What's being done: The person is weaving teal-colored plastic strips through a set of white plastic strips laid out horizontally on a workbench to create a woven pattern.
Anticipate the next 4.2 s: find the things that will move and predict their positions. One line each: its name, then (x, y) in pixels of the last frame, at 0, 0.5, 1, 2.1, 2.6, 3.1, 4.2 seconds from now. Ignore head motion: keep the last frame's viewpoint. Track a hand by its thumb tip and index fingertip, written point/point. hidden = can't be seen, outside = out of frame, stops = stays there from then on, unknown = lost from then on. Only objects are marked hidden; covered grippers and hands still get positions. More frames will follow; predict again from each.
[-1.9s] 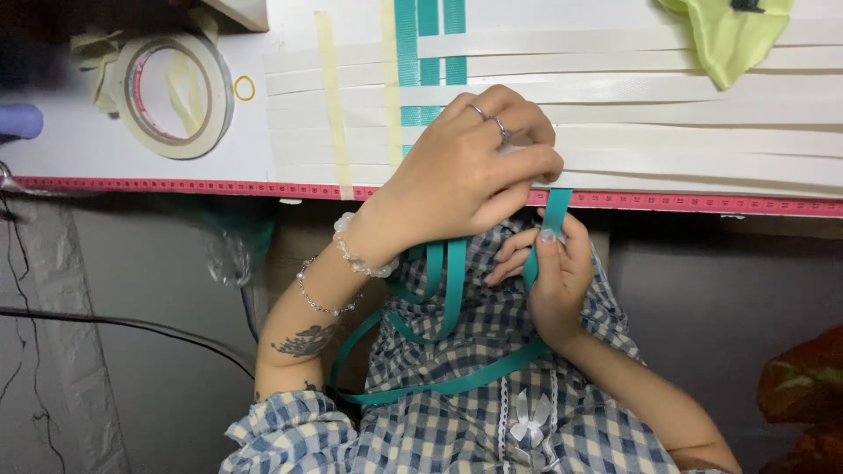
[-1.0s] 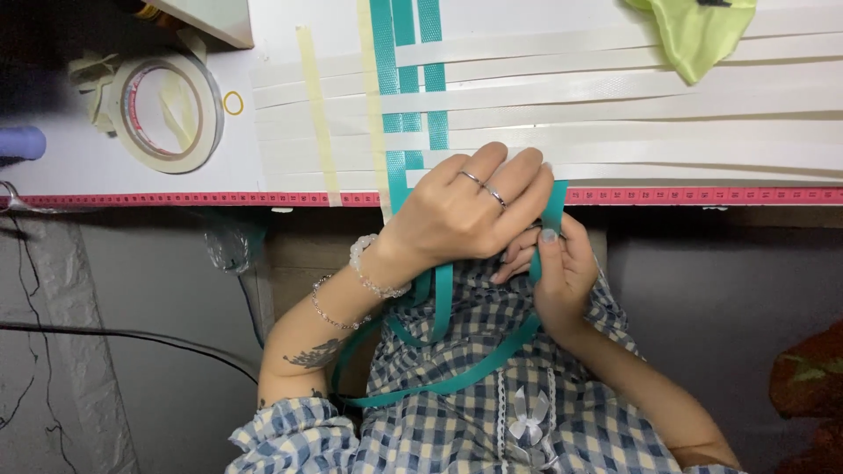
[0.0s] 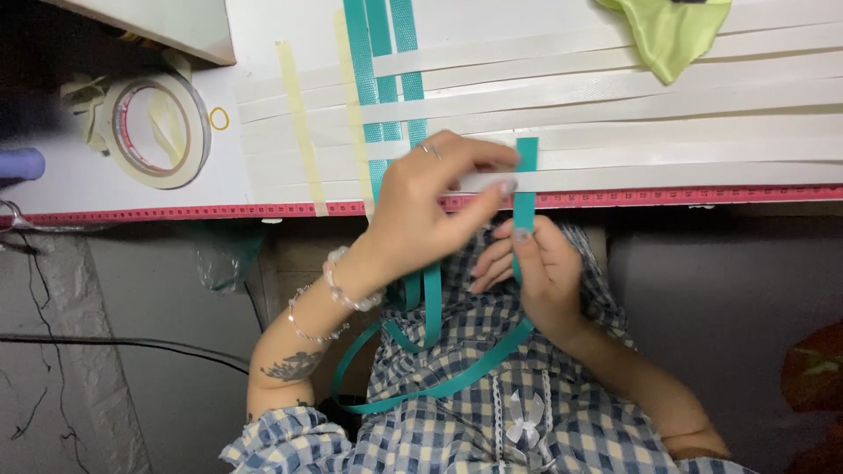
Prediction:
teal plastic strip: (507, 345) (484, 344) (487, 340) (497, 333) (493, 326) (493, 327) (485, 313)
left hand: (508, 185)/(519, 158) (447, 149)/(456, 134) (422, 128)/(445, 126) (433, 119)/(468, 137) (432, 100)/(468, 111) (454, 116)/(469, 133) (458, 96)/(489, 95)
right hand: (523, 230)/(496, 234) (463, 251)/(431, 261) (473, 271)/(439, 289) (474, 245)/(446, 270) (476, 226)/(448, 254) (482, 240)/(456, 261) (479, 229)/(451, 264)

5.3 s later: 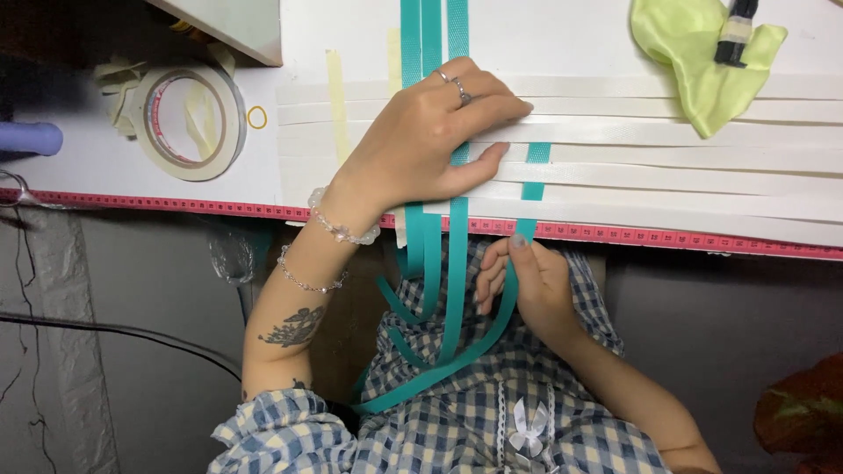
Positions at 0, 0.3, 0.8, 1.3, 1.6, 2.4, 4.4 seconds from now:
teal plastic strip: (502, 321) (505, 322) (505, 321) (515, 275) (503, 274) (506, 283) (495, 185)
left hand: (504, 136)/(525, 109) (518, 117)/(546, 116) (555, 114)/(565, 115) (528, 67)/(526, 56) (511, 73)/(517, 46) (458, 95)/(501, 61) outside
right hand: (512, 238)/(481, 267) (515, 240)/(483, 267) (510, 235)/(470, 272) (511, 302)/(495, 305) (500, 311)/(472, 324) (502, 328)/(474, 341) (493, 312)/(466, 303)

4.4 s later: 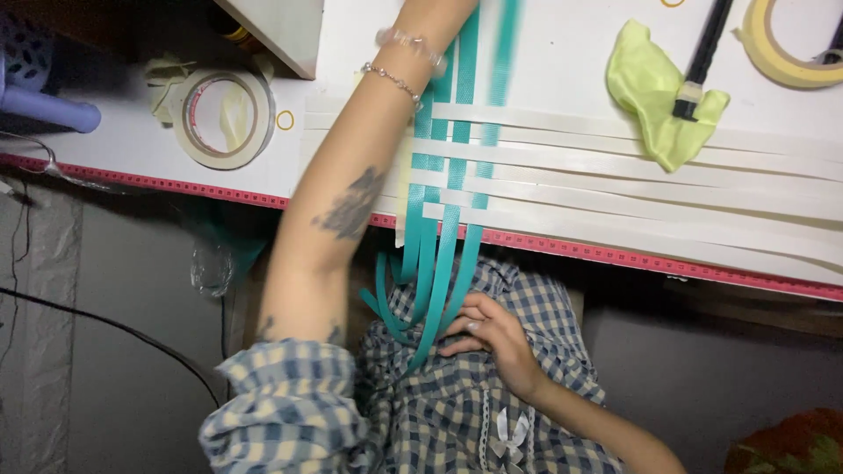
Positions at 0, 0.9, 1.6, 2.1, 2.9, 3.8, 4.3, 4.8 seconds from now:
left hand: (534, 32)/outside (491, 53)/(476, 11) unknown
right hand: (469, 319)/(445, 310) (462, 299)/(440, 308) (449, 278)/(429, 298) (449, 270)/(432, 308) (456, 276)/(438, 303) (451, 269)/(435, 314) (452, 270)/(441, 307) (453, 266)/(442, 295)

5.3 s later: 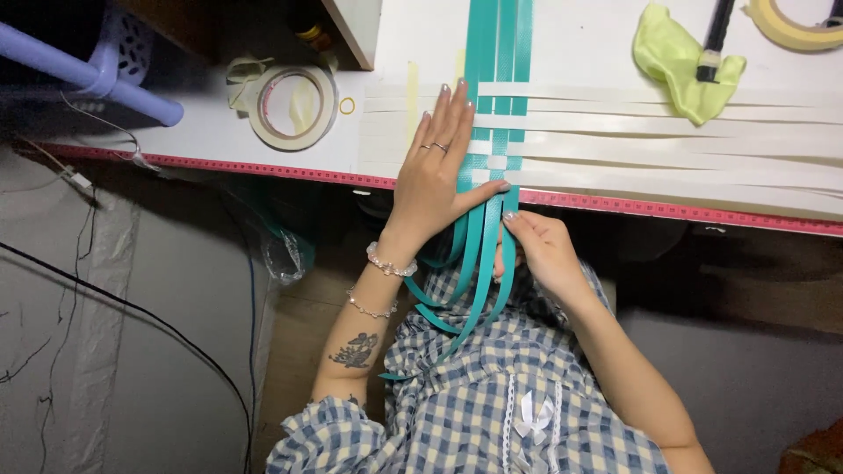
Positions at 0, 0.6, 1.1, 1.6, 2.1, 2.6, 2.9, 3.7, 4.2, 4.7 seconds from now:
left hand: (512, 182)/(478, 104) (510, 182)/(488, 121) (508, 179)/(490, 128) (481, 157)/(473, 116) (481, 160)/(479, 107) (477, 167)/(478, 104) (469, 165)/(468, 107) (444, 145)/(458, 134) (450, 163)/(465, 129) (420, 363)/(475, 280)
right hand: (499, 211)/(489, 234) (496, 211)/(488, 235) (496, 204)/(487, 230) (559, 179)/(555, 175) (517, 154)/(511, 120) (524, 144)/(516, 121) (528, 149)/(516, 127) (529, 150)/(514, 128) (530, 154)/(515, 134) (534, 156)/(516, 139)

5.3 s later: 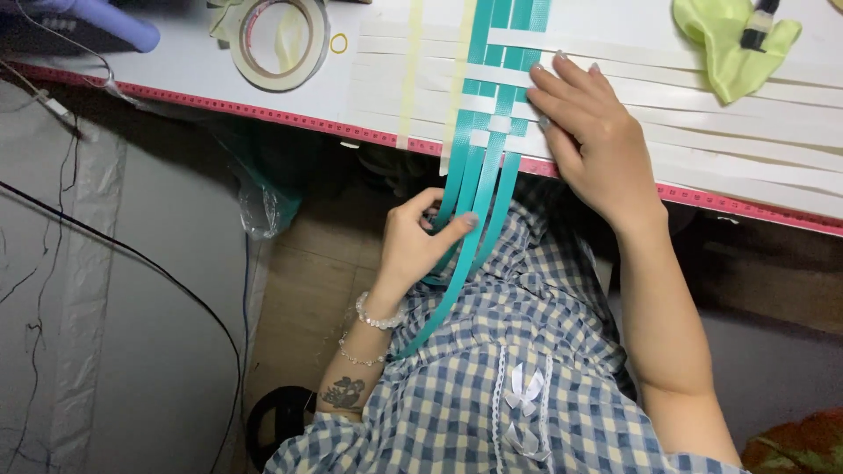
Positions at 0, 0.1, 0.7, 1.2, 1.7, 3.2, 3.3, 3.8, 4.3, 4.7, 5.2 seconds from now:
teal plastic strip: (461, 142) (461, 142) (456, 150) (455, 150) (423, 130) (449, 148) (450, 151) (447, 157) (435, 155) (435, 44) (429, 66)
left hand: (472, 216)/(465, 200) (483, 219)/(474, 202) (456, 194)/(447, 216) (442, 198)/(450, 210) (404, 142)/(423, 157) (431, 191)/(442, 201) (432, 222)/(442, 227) (346, 353)/(356, 350) (349, 290)/(351, 302) (447, 166)/(442, 151) (436, 183)/(433, 174)

